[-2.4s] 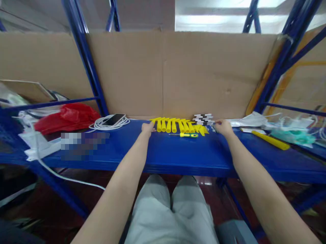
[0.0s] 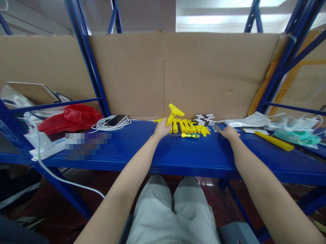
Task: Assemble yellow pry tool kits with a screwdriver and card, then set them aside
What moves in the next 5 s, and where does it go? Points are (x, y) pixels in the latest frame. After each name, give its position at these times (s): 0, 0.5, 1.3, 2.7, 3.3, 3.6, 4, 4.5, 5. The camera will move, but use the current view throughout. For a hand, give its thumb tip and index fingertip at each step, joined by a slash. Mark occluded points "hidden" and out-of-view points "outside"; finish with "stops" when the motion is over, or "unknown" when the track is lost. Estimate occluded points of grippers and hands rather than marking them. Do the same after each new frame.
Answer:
yellow T-shaped scraper handle: (171, 118) (177, 126) (178, 129) (178, 129) (178, 129) (179, 129) (179, 130) (175, 133) (176, 134)
metal scraper blade: (218, 128) (217, 128) (197, 117) (188, 121) (187, 122) (188, 121) (190, 121) (190, 126) (190, 128)
left hand: (170, 126)/(169, 123) (177, 131)/(175, 128) (177, 133)/(177, 131) (178, 133)/(178, 131) (178, 134)/(178, 131) (178, 133)/(178, 130) (178, 133)/(179, 128) (178, 133)/(188, 127) (178, 134)/(188, 129)
right hand: (214, 126)/(221, 132) (214, 128)/(220, 131) (202, 119)/(204, 121) (193, 125)/(195, 128) (194, 127)/(189, 125) (192, 125)/(190, 124) (191, 126)/(194, 129) (186, 129)/(193, 132) (208, 128)/(207, 130)

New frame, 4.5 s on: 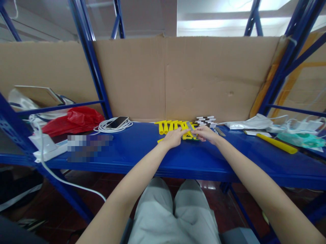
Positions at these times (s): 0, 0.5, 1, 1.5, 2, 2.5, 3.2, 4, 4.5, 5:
small yellow clamp plate: hidden hidden (202, 132) (202, 131) (204, 131) (212, 123) (202, 125) (193, 126) (189, 129) (188, 130)
left hand: (179, 135)/(189, 130) (180, 136)/(189, 131) (180, 136)/(190, 131) (181, 136)/(190, 131) (180, 136)/(190, 131) (179, 135)/(189, 129) (177, 134)/(185, 129) (177, 136)/(184, 125) stops
right hand: (188, 131)/(194, 134) (210, 130)/(208, 132) (200, 134)/(200, 131) (201, 133)/(205, 130) (209, 132)/(209, 130) (210, 122)/(210, 122) (200, 125)/(199, 121) (189, 123)/(193, 126) (186, 128)/(190, 130) (186, 128)/(190, 131)

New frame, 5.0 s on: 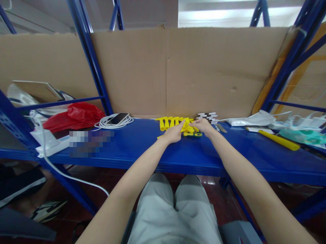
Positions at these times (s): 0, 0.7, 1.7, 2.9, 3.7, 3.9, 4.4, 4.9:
small yellow clamp plate: (189, 126) (190, 127) (194, 129) (195, 130) (194, 131) stops
left hand: (180, 133)/(184, 120) (180, 132)/(188, 122) (183, 131)/(192, 125) (184, 132)/(192, 126) (187, 134)/(192, 130) stops
right hand: (187, 124)/(191, 127) (188, 125)/(193, 123) (190, 122)/(192, 122) (212, 128)/(212, 127) (212, 125)/(212, 124) (199, 122)/(197, 123) (192, 125)/(191, 127) (192, 125)/(190, 126)

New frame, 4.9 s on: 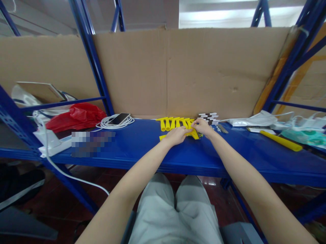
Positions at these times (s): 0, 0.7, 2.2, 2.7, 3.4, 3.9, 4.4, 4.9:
small yellow clamp plate: (195, 133) (189, 124) hidden (184, 121) stops
left hand: (186, 133)/(193, 130) (182, 130)/(188, 124) unknown
right hand: (193, 125)/(191, 126) (187, 126)/(187, 125) (221, 128)/(221, 128) (219, 130)/(217, 130) (217, 129)/(217, 128) (206, 121)/(204, 122) (192, 124)/(192, 125) (191, 123)/(192, 125)

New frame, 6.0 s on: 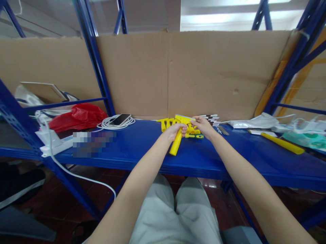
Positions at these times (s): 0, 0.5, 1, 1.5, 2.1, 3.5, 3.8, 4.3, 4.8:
small yellow clamp plate: (183, 119) (177, 121) stops
green and yellow screwdriver: (192, 136) (192, 136) (195, 128) (201, 116) (199, 117) stops
right hand: (189, 120)/(191, 118) (198, 139)/(198, 134) (196, 129)/(198, 128) (206, 111)/(209, 114) (203, 111)/(206, 114) (204, 109)/(201, 110) (204, 110)/(205, 113) (205, 109)/(204, 113) (203, 110)/(207, 113)

